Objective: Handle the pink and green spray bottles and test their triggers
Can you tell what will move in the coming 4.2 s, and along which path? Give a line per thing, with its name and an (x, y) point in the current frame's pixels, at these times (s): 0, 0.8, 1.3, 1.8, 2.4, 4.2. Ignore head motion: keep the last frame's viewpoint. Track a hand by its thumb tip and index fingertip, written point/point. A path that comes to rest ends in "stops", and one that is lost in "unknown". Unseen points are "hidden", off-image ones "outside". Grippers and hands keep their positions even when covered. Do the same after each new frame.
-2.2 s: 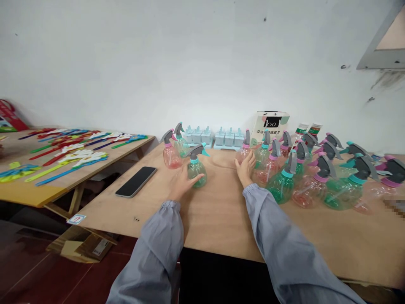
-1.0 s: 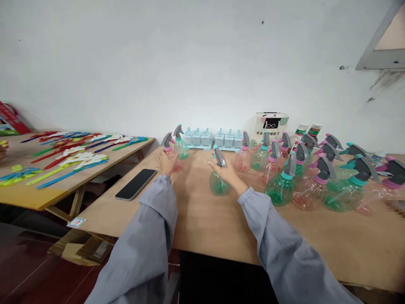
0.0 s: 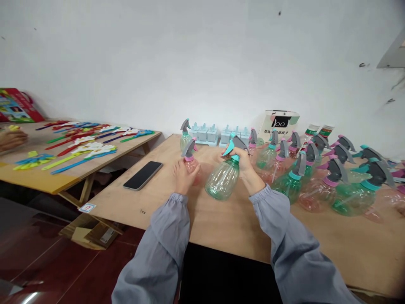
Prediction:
green spray bottle: (224, 176) (221, 178) (220, 181) (227, 175) (250, 166) (250, 170)
pink spray bottle: (191, 166) (192, 167) (192, 167) (193, 167) (193, 168) (223, 181)
left hand: (197, 166)/(187, 159) (197, 166)/(187, 159) (197, 166)/(188, 159) (198, 166)/(188, 158) (199, 166)/(189, 158) (189, 141)/(190, 135)
right hand: (228, 151)/(222, 150) (226, 156)/(226, 157) (222, 158)/(221, 158) (226, 155)/(225, 153) (249, 148)/(265, 139) (212, 164)/(212, 153)

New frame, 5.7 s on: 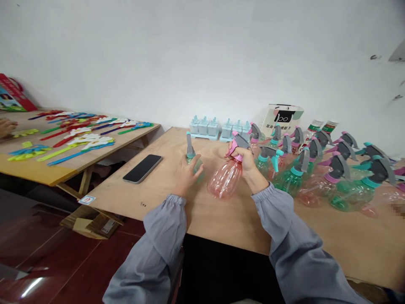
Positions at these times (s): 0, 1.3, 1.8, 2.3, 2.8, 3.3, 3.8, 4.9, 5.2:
pink spray bottle: (227, 175) (225, 176) (262, 189) (257, 177) (256, 178) (257, 179) stops
green spray bottle: (193, 161) (192, 161) (192, 162) (192, 162) (193, 165) (210, 179) (206, 182) (205, 183) (194, 174)
left hand: (201, 165)/(200, 156) (201, 164)/(199, 154) (201, 164)/(199, 155) (203, 165)/(200, 155) (202, 151)/(189, 140) (203, 152)/(204, 149) (200, 153)/(202, 153) (197, 150)/(206, 157) (204, 152)/(204, 152)
right hand: (231, 153)/(230, 150) (227, 155)/(226, 156) (262, 167)/(262, 167) (254, 158)/(266, 149) (252, 169)/(257, 162) (251, 175)/(258, 170) stops

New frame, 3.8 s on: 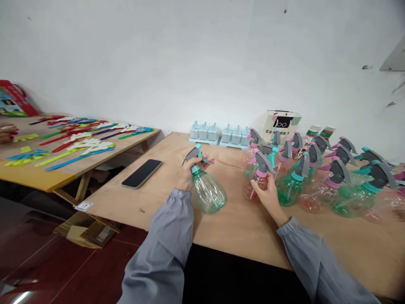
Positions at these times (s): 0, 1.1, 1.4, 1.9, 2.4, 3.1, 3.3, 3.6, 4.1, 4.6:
pink spray bottle: (256, 183) (255, 184) (254, 184) (254, 184) (239, 183) (241, 184) (239, 182) (230, 185) (230, 190) (226, 193)
green spray bottle: (206, 187) (206, 188) (195, 179) (188, 170) (185, 140) (189, 138) stops
left hand: (200, 157)/(202, 157) (198, 154)/(206, 162) (204, 156)/(204, 156) (194, 173)/(185, 161) (191, 143)/(184, 136) (234, 170)/(233, 158) (247, 175)/(238, 160) (233, 165)/(229, 160) (223, 171)/(225, 160) (218, 170)/(219, 162)
right hand: (251, 180)/(258, 173) (251, 179)/(258, 173) (251, 180)/(258, 173) (249, 181)/(256, 173) (237, 193)/(244, 174) (245, 185)/(242, 178) (232, 193)/(242, 177) (244, 184)/(257, 171) (245, 175)/(263, 166) (240, 177)/(256, 168)

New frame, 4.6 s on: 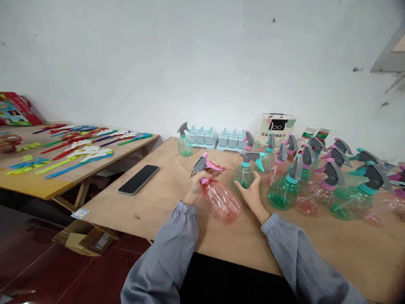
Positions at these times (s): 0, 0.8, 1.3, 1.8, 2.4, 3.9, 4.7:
green spray bottle: (244, 173) (240, 176) (240, 175) (239, 175) (239, 178) (234, 180) (217, 196)
pink spray bottle: (220, 198) (216, 192) (218, 190) (216, 190) (198, 177) hidden (176, 152)
left hand: (211, 175)/(213, 166) (210, 172)/(211, 166) (208, 170)/(209, 165) (208, 170)/(208, 167) (198, 161)/(197, 159) unknown
right hand: (236, 180)/(252, 171) (233, 185)/(247, 173) (232, 184)/(247, 173) (233, 185)/(247, 173) (233, 185)/(246, 173) (228, 189)/(241, 174) (213, 213)/(215, 182)

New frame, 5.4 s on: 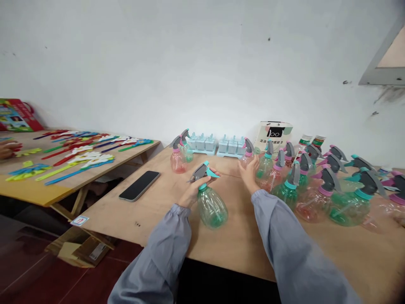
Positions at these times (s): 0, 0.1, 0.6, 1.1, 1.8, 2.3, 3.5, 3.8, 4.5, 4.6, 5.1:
green spray bottle: (211, 203) (211, 203) (208, 205) (207, 206) (208, 205) (207, 195) (167, 170) stops
pink spray bottle: (247, 157) (246, 156) (244, 179) (245, 183) (244, 183) (244, 183) (242, 186) (242, 186) (218, 194) (219, 195) (220, 197)
green spray bottle: (286, 193) (286, 193) (286, 193) (286, 193) (286, 193) (286, 193) (286, 193) (286, 193) (286, 193) (286, 193) (254, 192)
left hand: (211, 176)/(214, 171) (211, 179)/(214, 172) (202, 181)/(206, 177) (203, 182)/(206, 178) (200, 181)/(203, 177) (198, 176)/(198, 172) (174, 161)/(163, 160) (178, 161)/(166, 157) (214, 171)/(212, 163) (211, 172)/(212, 164) (209, 175)/(211, 167)
right hand: (239, 161)/(253, 152) (238, 160)/(253, 153) (236, 185)/(249, 173) (237, 188)/(250, 175) (236, 189)/(249, 175) (236, 189)/(249, 175) (232, 192)/(246, 178) (234, 192)/(244, 178) (294, 189)/(310, 180) (297, 182)/(319, 179) (245, 192)/(260, 177)

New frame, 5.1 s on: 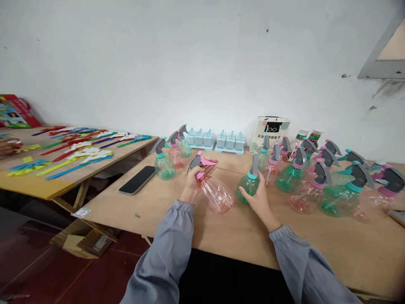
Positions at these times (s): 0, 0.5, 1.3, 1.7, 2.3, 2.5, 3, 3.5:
pink spray bottle: (215, 190) (215, 189) (214, 189) (213, 189) (164, 190) (143, 192) (148, 179) (145, 180)
green spray bottle: (249, 186) (245, 184) (245, 184) (244, 184) (245, 185) (245, 185) (245, 185) (238, 191)
left hand: (205, 170)/(208, 162) (205, 171)/(204, 169) (203, 171)/(203, 167) (203, 171)/(205, 168) (168, 167)/(163, 164) (148, 165)/(144, 164) (152, 163)/(145, 161) (231, 187)/(221, 162)
right hand: (241, 186)/(256, 171) (238, 188)/(250, 173) (237, 188)/(250, 174) (237, 188)/(250, 174) (238, 189)/(250, 174) (238, 188)/(250, 175) (238, 188)/(249, 175) (229, 198)/(242, 179)

